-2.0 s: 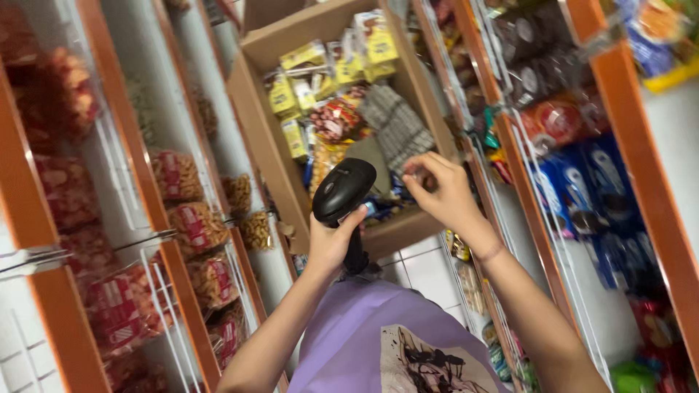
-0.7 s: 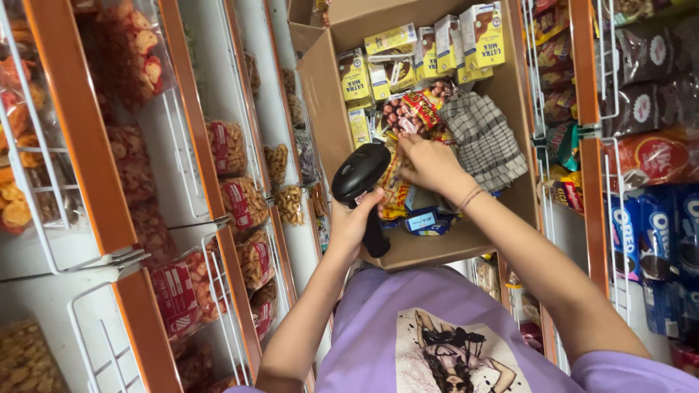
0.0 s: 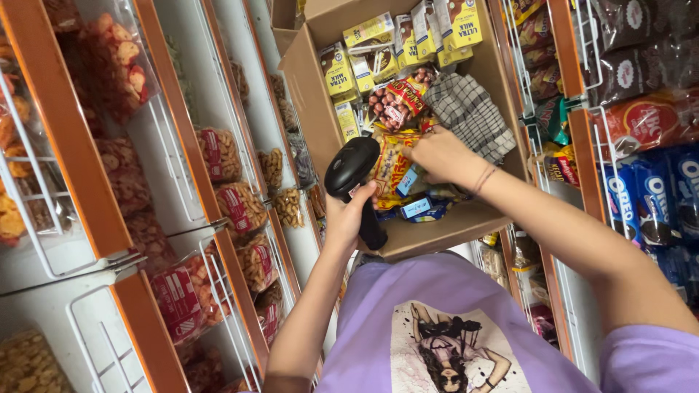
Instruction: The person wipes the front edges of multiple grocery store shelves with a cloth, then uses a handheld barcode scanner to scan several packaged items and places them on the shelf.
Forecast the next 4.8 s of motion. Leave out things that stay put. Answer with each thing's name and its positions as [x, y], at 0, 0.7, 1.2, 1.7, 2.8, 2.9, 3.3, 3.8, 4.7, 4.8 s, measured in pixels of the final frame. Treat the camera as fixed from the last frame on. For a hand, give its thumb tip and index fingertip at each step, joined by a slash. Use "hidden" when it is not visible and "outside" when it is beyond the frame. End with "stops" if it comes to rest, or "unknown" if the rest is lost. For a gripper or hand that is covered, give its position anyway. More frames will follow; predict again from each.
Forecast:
black handheld barcode scanner: [353, 175] [406, 184] [497, 238] [530, 289] outside outside outside outside outside outside
blue Kraft All-in-1 cheese box: [411, 180] [455, 155] [582, 202] [652, 268] outside outside hidden hidden outside outside
left hand: [375, 185]/[367, 179] [417, 218]/[415, 188] [505, 275]/[503, 227] [522, 322]/[542, 284] outside outside outside unknown
right hand: [430, 176]/[409, 153] [453, 200]/[458, 151] [527, 195]/[567, 187] [586, 252]/[629, 261] outside outside outside outside outside outside

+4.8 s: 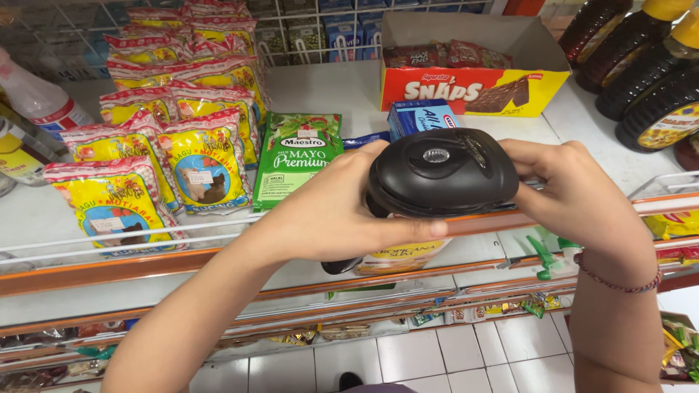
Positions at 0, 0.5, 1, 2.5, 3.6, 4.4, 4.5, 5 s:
black handheld barcode scanner: [441, 177] [433, 163] [436, 165] outside outside outside outside outside
left hand: [440, 242]/[423, 172] [439, 226]/[429, 188] [440, 226]/[433, 189] outside outside outside outside outside
right hand: [507, 186]/[485, 160] [493, 179]/[484, 171] [500, 177]/[489, 161] outside outside outside outside outside

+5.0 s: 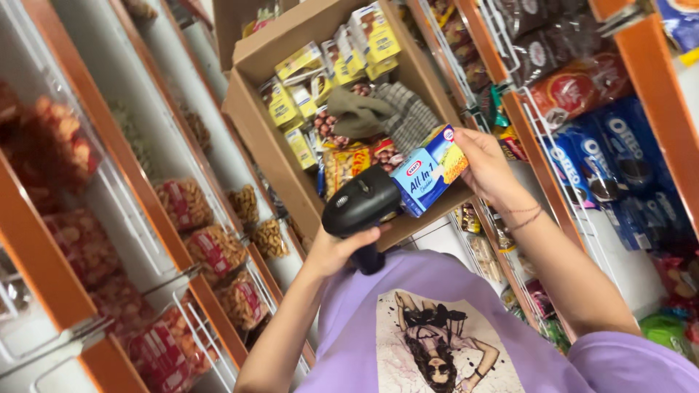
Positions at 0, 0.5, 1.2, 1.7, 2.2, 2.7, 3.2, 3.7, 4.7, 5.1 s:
black handheld barcode scanner: [363, 205] [474, 254] [559, 335] outside outside outside outside hidden hidden hidden
blue Kraft All-in-1 cheese box: [429, 170] [544, 212] [687, 313] outside outside outside hidden hidden hidden hidden
left hand: [377, 233]/[372, 198] [478, 298]/[486, 237] [537, 347]/[564, 322] outside outside outside outside outside unknown
right hand: [458, 132]/[438, 136] [573, 202]/[535, 172] outside/[689, 274] outside outside outside outside unknown

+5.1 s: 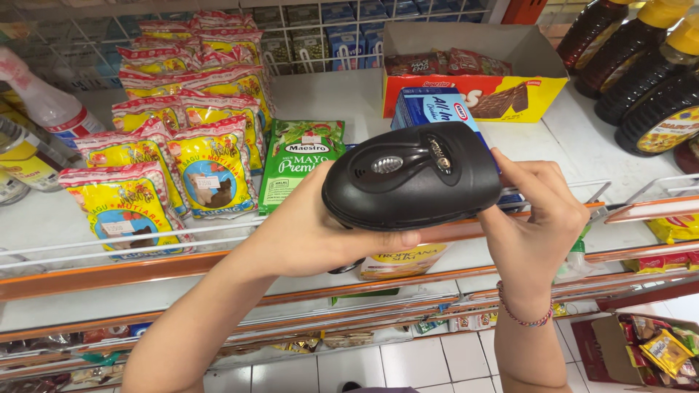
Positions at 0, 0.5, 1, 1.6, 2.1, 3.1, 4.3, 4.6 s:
black handheld barcode scanner: [411, 178] [415, 177] [409, 174] [401, 184] [227, 341] outside outside outside
blue Kraft All-in-1 cheese box: [448, 120] [447, 119] [443, 117] [440, 117] [452, 157] hidden hidden hidden
left hand: [418, 249]/[427, 189] [424, 246]/[429, 188] [418, 244]/[420, 194] [421, 250]/[426, 199] [279, 392]/[269, 314] outside outside outside
right hand: [476, 186]/[495, 153] [477, 189]/[497, 152] [471, 190]/[494, 153] [472, 191]/[499, 156] [463, 311]/[476, 269] outside outside outside

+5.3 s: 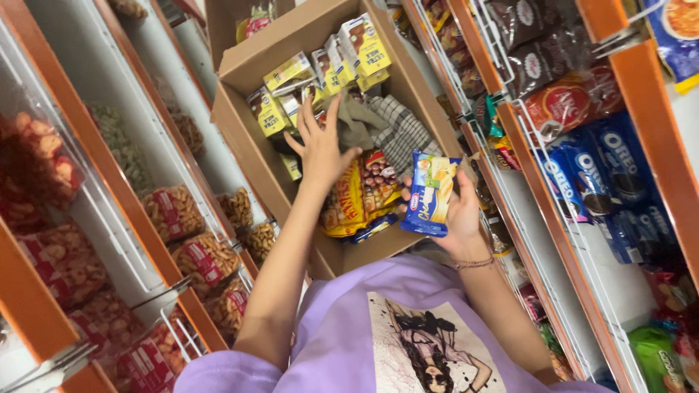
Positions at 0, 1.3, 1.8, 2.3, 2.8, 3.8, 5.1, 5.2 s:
blue Kraft cheddar pouch: [430, 194] [475, 178] [431, 174] [494, 158] [487, 190] [472, 188] [460, 164] [452, 146]
olive green cloth: [356, 122] [397, 204] [423, 162] [424, 204] [369, 225] stops
grey checked cloth: [402, 130] [402, 130] [402, 130] [402, 130] [402, 119] [445, 174] [427, 161] [437, 190]
left hand: [353, 152]/[331, 104] [383, 223]/[389, 184] [431, 194]/[431, 146] [413, 243]/[436, 221] [414, 128]/[365, 108] [427, 215]/[451, 172] [440, 218]/[428, 167] [438, 239]/[444, 198]
right hand: [459, 167]/[417, 166] [518, 173]/[472, 147] [447, 177]/[441, 157] [550, 155]/[497, 115] [522, 189]/[501, 157] [492, 177]/[454, 150] [447, 176]/[422, 154] [466, 175]/[426, 152]

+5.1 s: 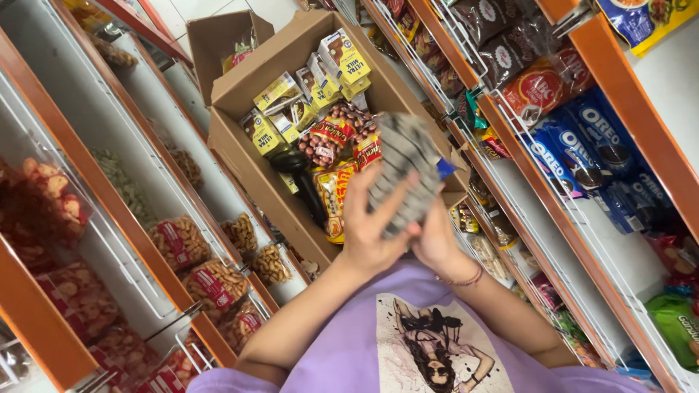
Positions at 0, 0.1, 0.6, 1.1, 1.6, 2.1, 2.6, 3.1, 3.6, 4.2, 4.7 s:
black handheld barcode scanner: [297, 175] [297, 175] [297, 175] [297, 175] [289, 177] [322, 177] [494, 267] [627, 296] outside hidden hidden
blue Kraft cheddar pouch: [441, 170] [432, 153] [450, 145] [423, 164] [395, 186] [441, 177] [516, 225] [597, 296] outside outside outside
grey checked cloth: [404, 169] [417, 196] [415, 198] [366, 186] [366, 186] [366, 186] [366, 186] [366, 186] [366, 186] hidden hidden
left hand: [424, 222]/[407, 175] [425, 242]/[426, 203] [425, 239]/[425, 203] [332, 180]/[282, 168] [325, 187]/[273, 177] [341, 206]/[329, 193] [441, 292]/[446, 256] [508, 319]/[534, 276] outside outside outside
right hand: [430, 183]/[406, 164] [447, 179]/[408, 161] [485, 146]/[433, 127] [430, 175]/[417, 143] [405, 191]/[386, 156] [447, 198]/[453, 164] [526, 244]/[531, 210] [582, 309]/[616, 305] outside outside outside

